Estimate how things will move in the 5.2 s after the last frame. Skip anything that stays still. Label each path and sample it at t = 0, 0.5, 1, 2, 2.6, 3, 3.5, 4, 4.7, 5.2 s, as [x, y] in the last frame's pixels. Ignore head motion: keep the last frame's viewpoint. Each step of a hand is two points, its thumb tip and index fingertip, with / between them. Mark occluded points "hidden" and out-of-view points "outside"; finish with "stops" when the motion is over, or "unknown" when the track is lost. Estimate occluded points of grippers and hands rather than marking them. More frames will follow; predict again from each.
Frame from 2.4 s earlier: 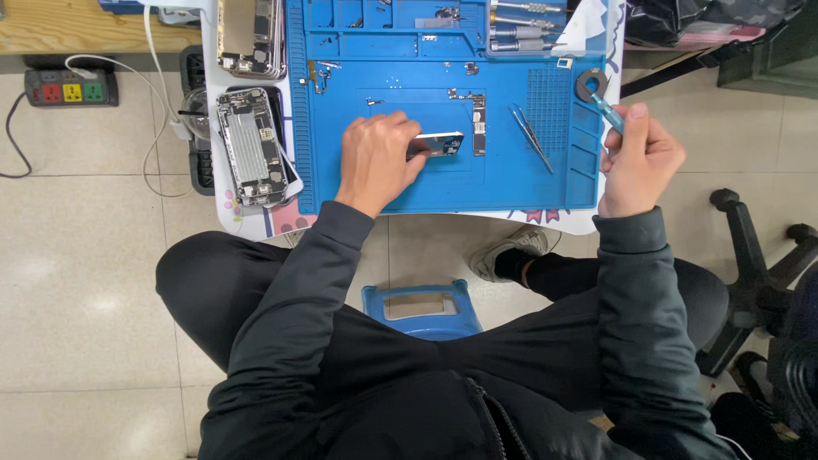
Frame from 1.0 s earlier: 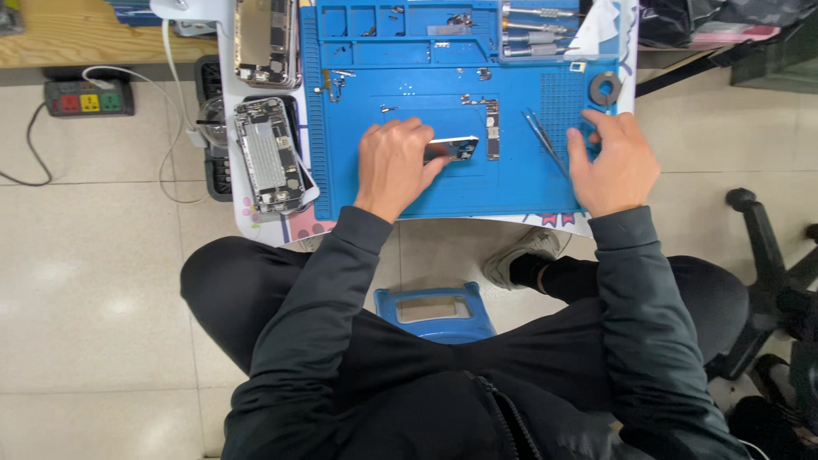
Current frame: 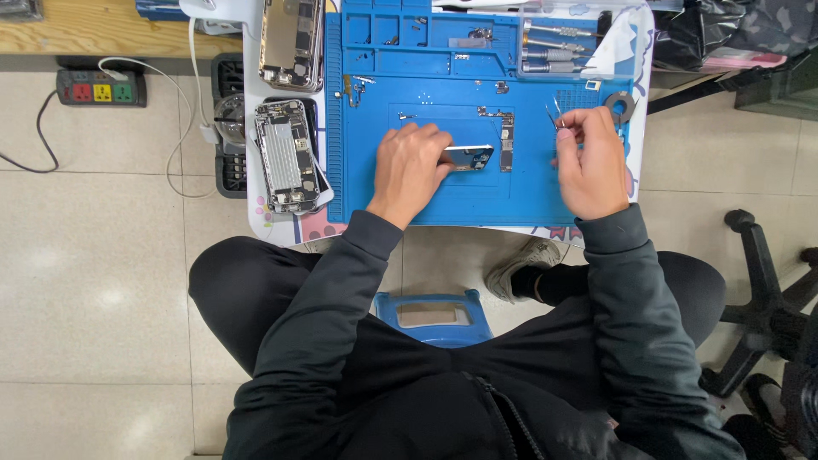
metal tweezers: [561, 125] [488, 183] [478, 183] [482, 182] [480, 178] [508, 159] [491, 158] [532, 111] [484, 62] [483, 61]
left hand: [448, 168]/[445, 156] [436, 166]/[447, 140] [436, 165]/[450, 139] [436, 163]/[447, 141] [435, 156]/[448, 141] [432, 166]/[444, 139] [431, 166]/[442, 144] [421, 155]/[422, 141] [430, 138]/[445, 130] [428, 144]/[444, 136]
right hand: [570, 131]/[561, 126] [483, 183]/[484, 174] [475, 181]/[475, 179] [478, 181]/[479, 180] [476, 179]/[483, 181] [489, 163]/[499, 146] [491, 158]/[485, 149] [534, 122]/[533, 104] [486, 61]/[481, 56] [489, 63]/[484, 56]

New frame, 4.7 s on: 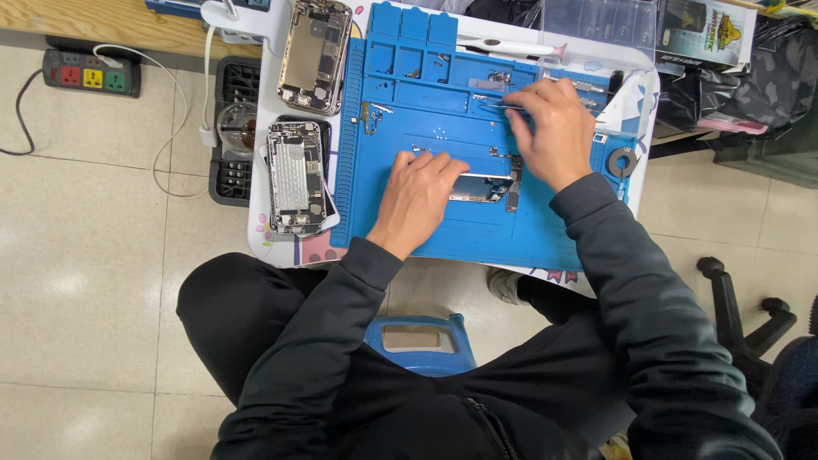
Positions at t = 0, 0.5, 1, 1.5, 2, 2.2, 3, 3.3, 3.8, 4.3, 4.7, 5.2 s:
metal tweezers: [509, 107] [507, 106] [512, 110] [514, 109] [517, 110] [522, 109] [499, 215] [484, 213] [481, 215] [481, 215] [487, 215] [490, 214]
left hand: [447, 175]/[464, 169] [445, 181]/[462, 175] [443, 180]/[463, 173] [445, 184]/[463, 174] [446, 186]/[462, 175] [447, 191]/[464, 175] [445, 186]/[461, 174] [447, 187]/[460, 177] [454, 198]/[462, 181] [454, 194]/[454, 191] stops
right hand: [510, 107]/[507, 102] [514, 109]/[509, 102] [514, 113]/[511, 107] [516, 112]/[514, 107] [518, 113]/[516, 108] [526, 112]/[522, 108] [507, 217]/[499, 218] [492, 216]/[487, 217] [490, 220]/[484, 220] [489, 221]/[484, 219] [496, 219]/[490, 218] [498, 217]/[490, 214]

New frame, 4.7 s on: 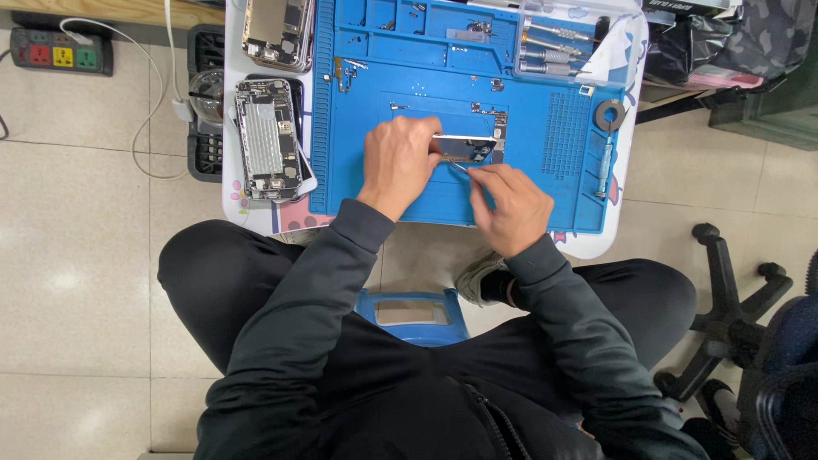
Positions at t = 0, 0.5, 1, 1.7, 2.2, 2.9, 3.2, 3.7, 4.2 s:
left hand: [434, 155]/[432, 150] [432, 155]/[430, 152] [432, 154]/[431, 150] [432, 155]/[430, 153] [427, 157]/[433, 147] [427, 157]/[437, 138] [429, 158]/[437, 139] [419, 159]/[439, 131] [414, 143]/[434, 138]

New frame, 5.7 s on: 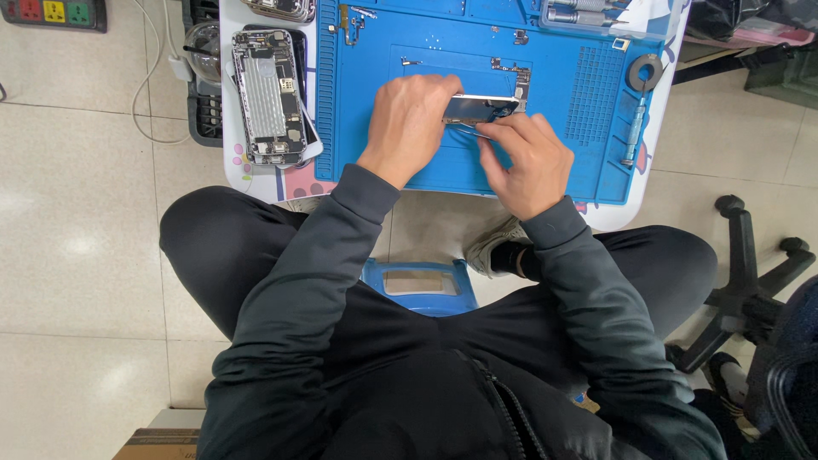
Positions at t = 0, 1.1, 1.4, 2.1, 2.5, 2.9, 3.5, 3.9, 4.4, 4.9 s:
metal tweezers: [481, 133] [499, 138] [497, 155] [489, 148] [489, 148] [489, 148] [489, 161] [486, 161] [593, 113] [572, 126]
left hand: [430, 106]/[449, 98] [427, 104]/[453, 93] [430, 101]/[453, 95] [419, 110]/[433, 120] [417, 111]/[434, 119] [418, 111]/[434, 119] [421, 106]/[438, 115] [427, 105]/[449, 104] [449, 122]/[459, 106] [472, 85]/[466, 92]
right hand: [485, 131]/[480, 128] [499, 137]/[496, 130] [498, 159]/[491, 151] [489, 150]/[488, 144] [487, 149]/[488, 145] [488, 149]/[487, 144] [486, 161]/[486, 159] [486, 161]/[487, 155] [582, 113]/[592, 113] [630, 102]/[642, 110]

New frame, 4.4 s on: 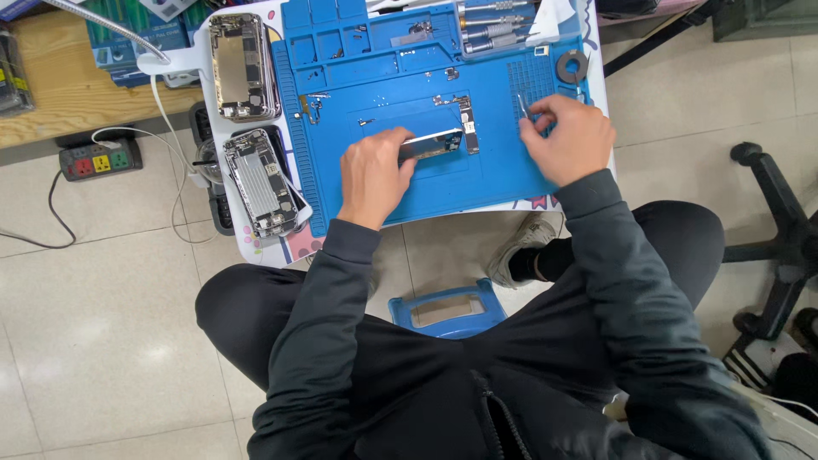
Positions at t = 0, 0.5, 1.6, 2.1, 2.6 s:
light blue precision screwdriver: [578, 111] [582, 105] [535, 102] [535, 128] [501, 114]
metal tweezers: [527, 115] [513, 131] [513, 131] [513, 131] hidden
left hand: [408, 159]/[410, 144] [411, 125]/[414, 131] [410, 132]/[424, 123] stops
right hand: [525, 116]/[534, 114] [563, 94]/[578, 98] [526, 88]/[506, 85] [569, 93]/[516, 140] [516, 78]/[484, 103]

